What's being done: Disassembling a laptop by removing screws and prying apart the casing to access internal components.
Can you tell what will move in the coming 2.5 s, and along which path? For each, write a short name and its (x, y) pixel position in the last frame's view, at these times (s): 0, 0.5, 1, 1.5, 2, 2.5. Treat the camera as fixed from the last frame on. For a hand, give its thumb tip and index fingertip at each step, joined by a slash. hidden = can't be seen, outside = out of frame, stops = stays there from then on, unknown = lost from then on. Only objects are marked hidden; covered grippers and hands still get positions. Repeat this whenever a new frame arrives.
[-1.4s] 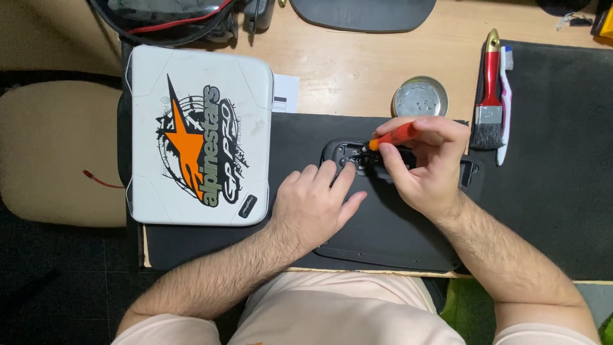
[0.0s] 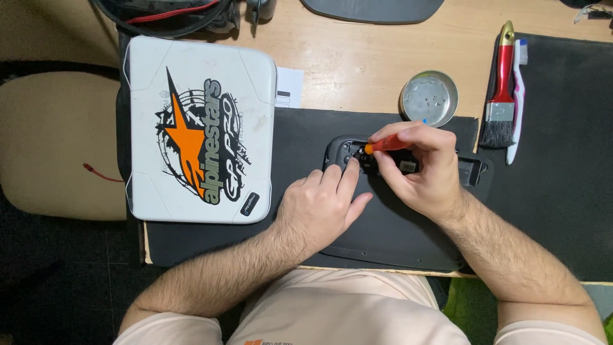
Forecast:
red and orange screwdriver: (389, 144) (386, 147) (383, 148) (383, 149) (379, 150) (361, 153)
right hand: (374, 151)/(401, 132) (373, 152)/(397, 135) (372, 152)/(393, 139) (372, 154)/(392, 141) (370, 152)/(389, 140) (360, 154)/(358, 139)

